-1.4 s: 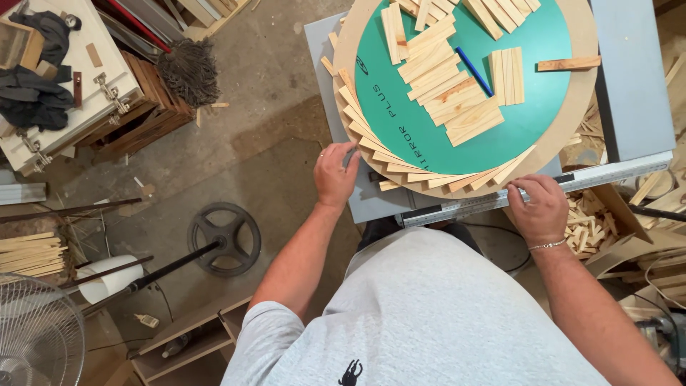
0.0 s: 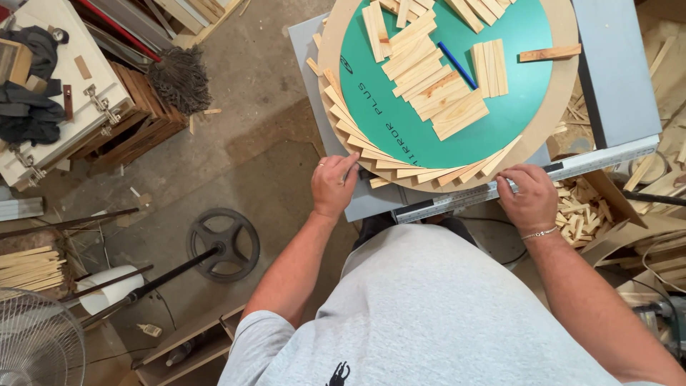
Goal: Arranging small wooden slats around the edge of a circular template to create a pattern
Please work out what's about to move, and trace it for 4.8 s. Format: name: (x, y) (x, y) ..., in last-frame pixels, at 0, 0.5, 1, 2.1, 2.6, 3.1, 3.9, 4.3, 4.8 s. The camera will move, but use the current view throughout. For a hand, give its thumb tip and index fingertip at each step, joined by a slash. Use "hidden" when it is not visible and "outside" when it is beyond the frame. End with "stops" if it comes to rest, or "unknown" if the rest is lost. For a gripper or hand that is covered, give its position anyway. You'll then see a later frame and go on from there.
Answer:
light wooden slat: (464, 124) (464, 124) (464, 124) (464, 124) (464, 124) (464, 124) (464, 124) (458, 128) (451, 136)
left hand: (354, 164)/(357, 155) (362, 168)/(360, 154) (398, 182)/(390, 170) (408, 173)/(406, 173) (408, 174)/(406, 173) (407, 175)/(406, 172) (401, 182)/(398, 177) (389, 193)/(387, 190) (386, 187)/(385, 186)
right hand: (501, 175)/(502, 174) (500, 175)/(503, 174) (500, 175)/(504, 174) (501, 175)/(504, 174) (501, 175)/(504, 174) (501, 175)/(504, 174) (495, 132)/(497, 113) (479, 131)/(483, 116) (474, 138)/(477, 124)

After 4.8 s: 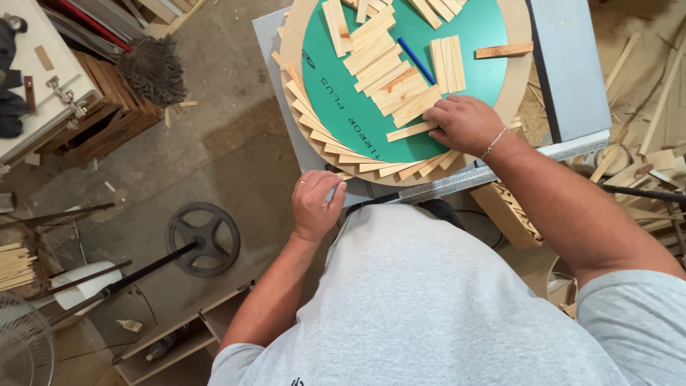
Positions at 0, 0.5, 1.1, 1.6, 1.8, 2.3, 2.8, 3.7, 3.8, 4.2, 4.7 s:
light wooden slat: (412, 131) (375, 147) (400, 202) (398, 202) (398, 204) (400, 199) (400, 202) (405, 195) (405, 194) (404, 197) (404, 190)
left hand: (343, 182)/(342, 181) (382, 172)/(383, 160) (390, 204)/(395, 203) (382, 202)/(382, 192) (385, 207)/(383, 191) (382, 209)/(383, 192) (383, 212)/(382, 198) (387, 203)/(383, 191) stops
right hand: (433, 133)/(435, 119) (390, 168)/(397, 159) (408, 204)/(402, 190) (413, 205)/(412, 207) (414, 205)/(412, 208) (417, 203)/(413, 194) (417, 201)/(416, 192) (425, 193)/(425, 190) (426, 191)/(426, 190) (426, 191)/(426, 193) (425, 185)/(424, 184)

